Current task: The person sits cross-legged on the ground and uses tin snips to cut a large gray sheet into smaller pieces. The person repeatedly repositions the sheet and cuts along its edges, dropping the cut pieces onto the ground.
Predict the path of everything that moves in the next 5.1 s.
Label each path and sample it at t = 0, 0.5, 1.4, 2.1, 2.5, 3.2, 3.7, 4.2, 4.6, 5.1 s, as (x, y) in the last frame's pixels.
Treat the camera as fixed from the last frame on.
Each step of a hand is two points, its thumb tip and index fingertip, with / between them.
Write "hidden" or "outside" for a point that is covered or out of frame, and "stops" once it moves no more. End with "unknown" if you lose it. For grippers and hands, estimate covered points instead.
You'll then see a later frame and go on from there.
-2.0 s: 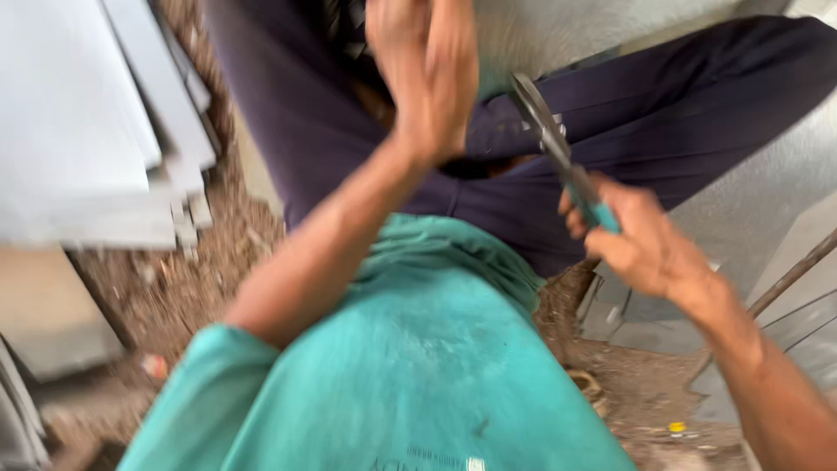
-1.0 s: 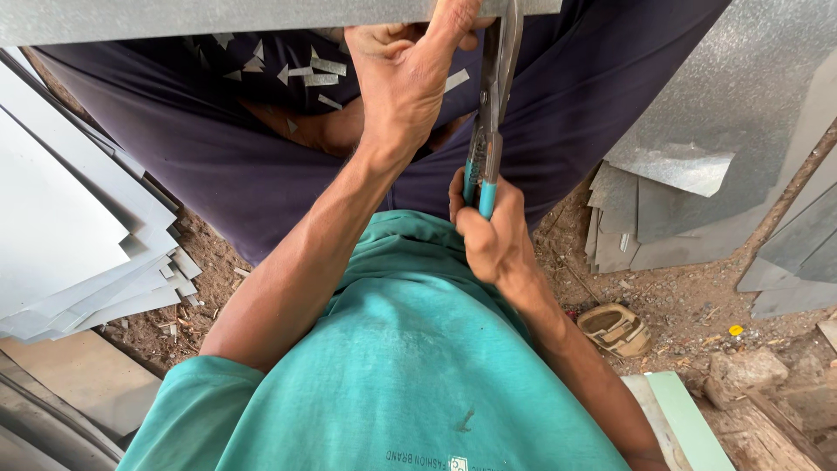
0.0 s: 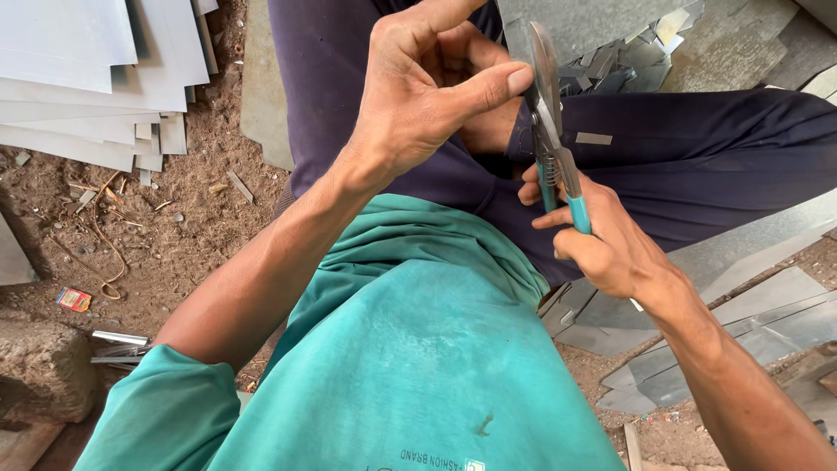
teal-handled tin snips: (552, 144) (552, 149) (597, 166) (573, 166) (567, 191) (590, 169) (548, 118) (545, 113) (583, 148) (582, 143)
gray metal sheet: (588, 24) (590, 23) outside outside outside outside outside outside outside (483, 2)
left hand: (515, 78)/outside (487, 47)/(459, 16) (678, 98)/(669, 85) (647, 51)/(591, 48) (592, 100)/(571, 63) (568, 63)/(567, 11) outside outside (598, 21)/(607, 32) (602, 56)/(613, 44)
right hand: (564, 239)/(526, 175) (565, 230)/(558, 222) (532, 226)/(536, 180) (559, 233)/(562, 230) (538, 251)/(529, 246) (561, 256)/(545, 231) (537, 220)/(516, 180) (534, 201)/(526, 200) (536, 238)/(528, 180) (536, 226)/(525, 188)

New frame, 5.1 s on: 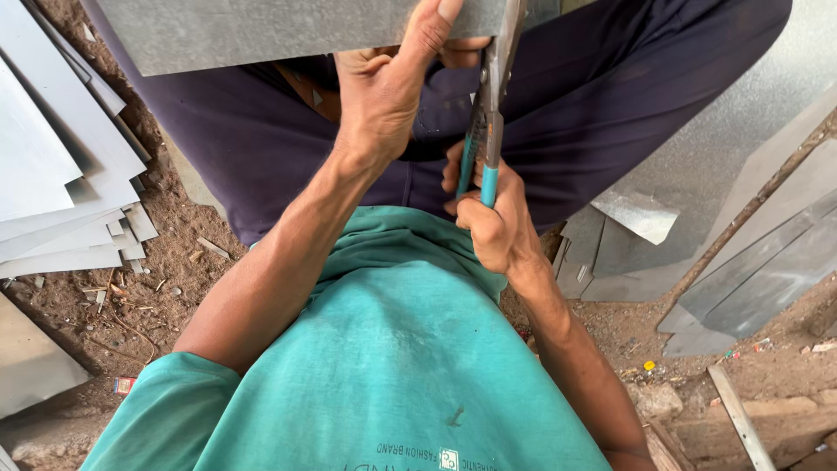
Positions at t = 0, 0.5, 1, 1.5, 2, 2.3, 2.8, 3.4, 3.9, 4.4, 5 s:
teal-handled tin snips: (488, 111) (481, 115) (512, 125) (506, 114) (460, 157) (395, 105) (474, 112) (469, 163) (421, 113) (473, 166) (393, 118)
gray metal sheet: (301, 29) outside outside (322, 24) outside outside outside outside outside outside outside
left hand: (443, 27)/(456, 7) outside/(431, 19) (454, 12)/(463, 14) (499, 24)/(502, 35) unknown
right hand: (467, 211)/(453, 173) (495, 183)/(492, 181) (466, 218)/(451, 178) (468, 203)/(454, 189) (481, 242)/(451, 200) (437, 199)/(417, 160) (515, 193)/(507, 182) (501, 252)/(481, 218) (457, 217)/(441, 190) (476, 245)/(473, 244) (402, 231)/(399, 212)

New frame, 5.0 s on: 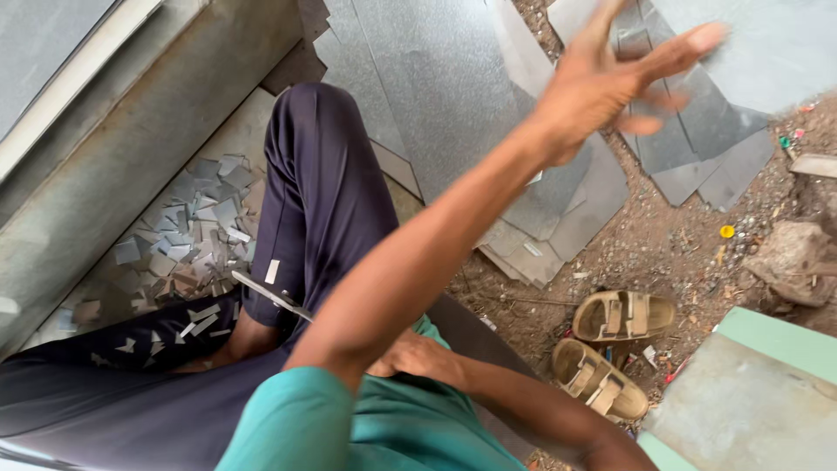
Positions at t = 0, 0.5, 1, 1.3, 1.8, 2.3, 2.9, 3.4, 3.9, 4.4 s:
teal-handled tin snips: (281, 301) (326, 300) (335, 267) (329, 276) (243, 301) (240, 309) (287, 263) (288, 252) (287, 241) (318, 238)
gray metal sheet: (39, 52) (39, 52) (39, 52) (36, 227) (99, 237) (134, 229) (159, 309) (172, 310) (137, 327) (97, 349)
left hand: (694, 45)/(649, 1) (318, 188)/(312, 175) unknown
right hand: (349, 354)/(342, 343) (358, 333)/(363, 339) (372, 305)/(373, 308) (368, 316)/(371, 317) (300, 344)/(289, 328) (284, 353)/(292, 344) (322, 330)/(308, 305) (324, 316)/(303, 287) (331, 260)/(341, 253) (351, 300)/(342, 293)

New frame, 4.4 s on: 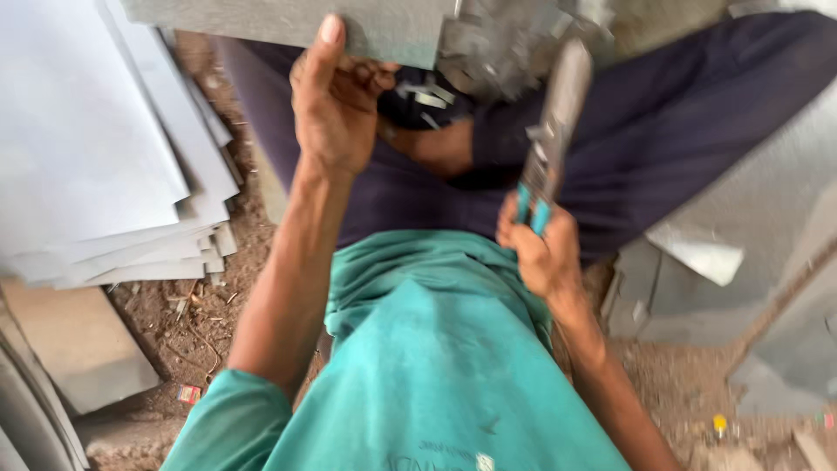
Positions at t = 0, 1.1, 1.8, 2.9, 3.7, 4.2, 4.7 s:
teal-handled tin snips: (548, 147) (493, 173) (449, 97) (465, 116) (504, 150) (539, 161) (480, 86)
gray metal sheet: (301, 24) (374, 27) outside outside outside outside outside
left hand: (385, 16)/(403, 31) (326, 37)/(324, 43) (354, 78)/(310, 11) (391, 27)/(395, 13) outside outside (329, 28)/(325, 6)
right hand: (513, 227)/(502, 209) (513, 241)/(490, 206) (492, 170)/(484, 151) (490, 206)/(469, 173) (523, 225)/(521, 227) (530, 234)/(520, 231) (522, 166)/(500, 139)

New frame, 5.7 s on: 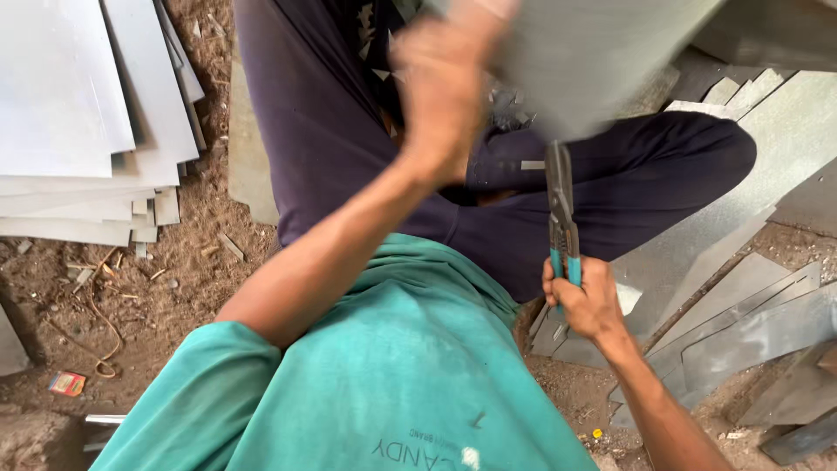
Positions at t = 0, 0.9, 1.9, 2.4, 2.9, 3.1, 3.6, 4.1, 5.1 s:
teal-handled tin snips: (562, 220) (527, 164) (553, 185) (527, 197) (509, 161) (508, 147) (508, 177) (537, 176) (531, 209)
gray metal sheet: (595, 59) (593, 61) (503, 31) (609, 103) (553, 40) (535, 33) (523, 28) outside (606, 17)
left hand: (496, 29)/(516, 37) (463, 84)/(467, 89) (599, 100)/(597, 101) (561, 74)/(558, 79) (479, 100)/(465, 17) (473, 97)/(457, 11) (457, 66)/(441, 29) (601, 96)/(587, 101) (595, 120)/(579, 111)
right hand: (558, 285)/(548, 282) (542, 229)/(530, 220) (509, 250)/(502, 226) (492, 267)/(478, 238) (520, 239)/(495, 193) (520, 230)/(496, 189) (523, 242)/(517, 240) (488, 235)/(484, 196) (522, 263)/(520, 252)

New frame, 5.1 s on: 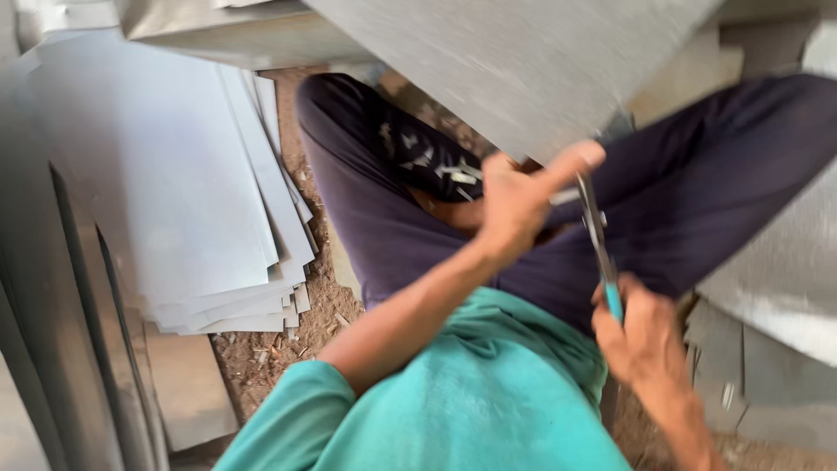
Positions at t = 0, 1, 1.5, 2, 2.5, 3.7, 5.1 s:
teal-handled tin snips: (596, 238) (540, 246) (553, 214) (644, 228) (522, 192) (621, 189) (589, 159)
gray metal sheet: (523, 63) (800, 123) outside hidden hidden hidden hidden
gray metal sheet: hidden hidden outside outside (447, 5) (461, 27) hidden
left hand: (578, 139)/(567, 136) (665, 216)/(670, 197) outside (471, 18)/outside (399, 143)/(401, 127) (390, 52)/(393, 83) unknown
right hand: (599, 298)/(601, 287) (537, 278)/(542, 277) (555, 304)/(552, 298) (636, 296)/(625, 290) (539, 269)/(521, 244) (649, 259)/(644, 259) (632, 216)/(630, 214)

